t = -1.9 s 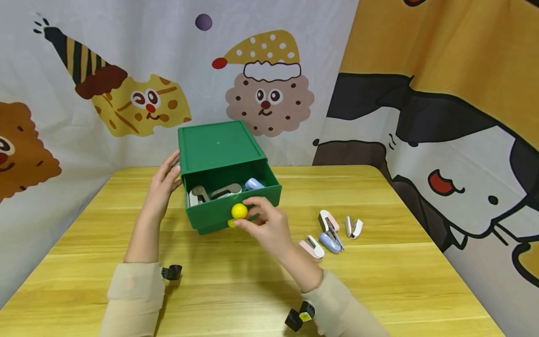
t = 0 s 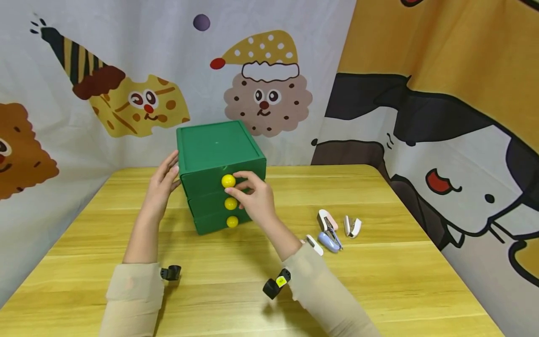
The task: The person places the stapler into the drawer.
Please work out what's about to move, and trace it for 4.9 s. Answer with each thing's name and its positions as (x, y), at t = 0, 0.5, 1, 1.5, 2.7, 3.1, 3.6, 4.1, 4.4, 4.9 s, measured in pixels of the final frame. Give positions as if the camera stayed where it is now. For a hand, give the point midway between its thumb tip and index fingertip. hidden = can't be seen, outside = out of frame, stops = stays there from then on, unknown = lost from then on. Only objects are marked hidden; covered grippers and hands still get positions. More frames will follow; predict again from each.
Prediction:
green drawer with yellow knob: (224, 203) (224, 203) (225, 203) (226, 204) (233, 221) (235, 226) stops
right hand: (229, 183) (236, 196) (231, 203) (230, 205) (239, 235) (241, 243) (244, 242) (260, 230) (278, 225) (299, 229)

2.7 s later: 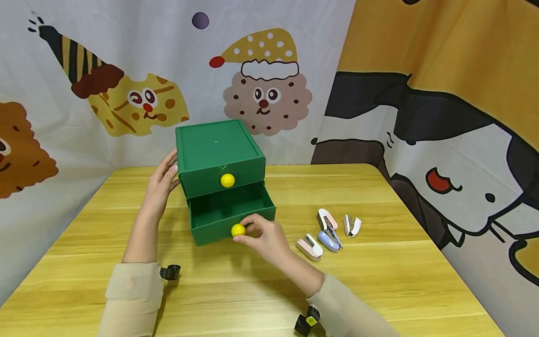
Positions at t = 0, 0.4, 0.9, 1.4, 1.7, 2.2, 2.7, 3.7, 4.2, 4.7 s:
pink and white stapler: (309, 247) (309, 247) (309, 247) (309, 247) (309, 247) (309, 247) (309, 247) (309, 248) (309, 245) (306, 235)
right hand: (238, 234) (240, 243) (243, 242) (259, 230) (277, 224) (298, 229) (308, 239) (310, 250) (309, 245) (306, 235)

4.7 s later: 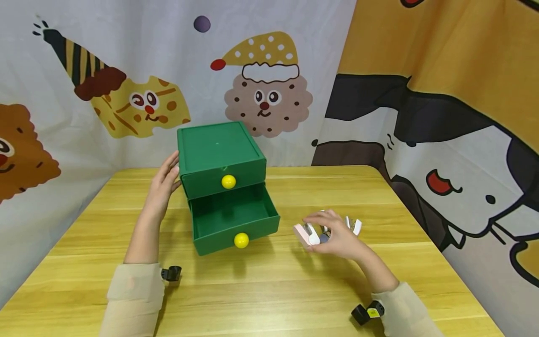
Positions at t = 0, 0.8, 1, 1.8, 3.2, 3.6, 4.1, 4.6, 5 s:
pink and white stapler: (307, 236) (283, 216) (273, 213) (227, 213) (209, 226) (214, 229) stops
right hand: (307, 236) (282, 216) (273, 213) (226, 213) (202, 220) (202, 218) (209, 216) (229, 220) (258, 219)

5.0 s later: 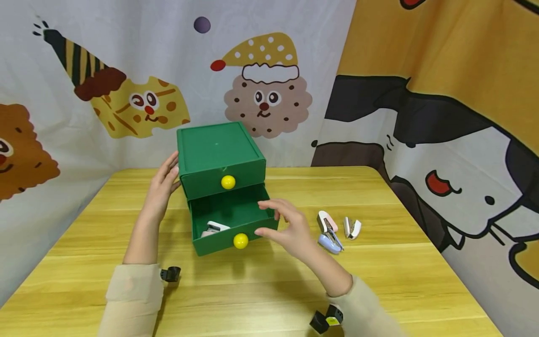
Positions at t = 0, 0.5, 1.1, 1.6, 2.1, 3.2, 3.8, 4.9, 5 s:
pink and white stapler: (327, 222) (327, 222) (327, 222) (327, 222) (327, 222) (327, 220) (326, 214) (312, 204) (308, 204)
right hand: (258, 219) (294, 215) (322, 212) (327, 216) (327, 220) (323, 220) (323, 213) (307, 203) (304, 203)

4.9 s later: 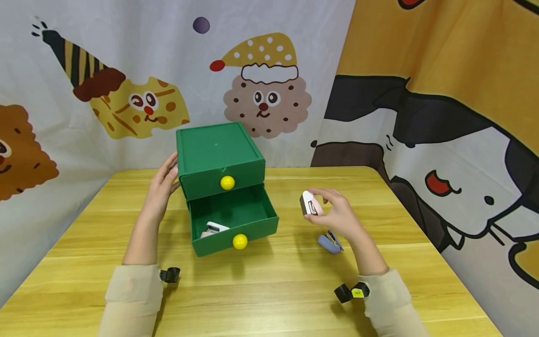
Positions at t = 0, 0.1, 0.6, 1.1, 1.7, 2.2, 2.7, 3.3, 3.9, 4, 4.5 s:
pink and white stapler: (311, 204) (307, 204) (283, 201) (261, 200) (241, 203) (238, 207) (236, 211) (236, 222) stops
right hand: (307, 204) (303, 203) (278, 201) (255, 200) (234, 203) (231, 208) (232, 213) (233, 207) (252, 206) (256, 206) (281, 211)

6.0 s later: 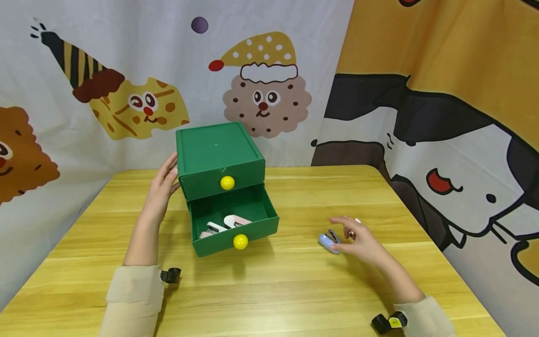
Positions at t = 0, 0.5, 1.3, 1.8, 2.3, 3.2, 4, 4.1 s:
light blue stapler: (329, 242) (331, 242) (328, 240) (325, 237) (320, 227) (292, 205) (259, 200) (258, 199)
right hand: (332, 234) (333, 240) (331, 242) (330, 238) (324, 230) (297, 208) (264, 202) (261, 201)

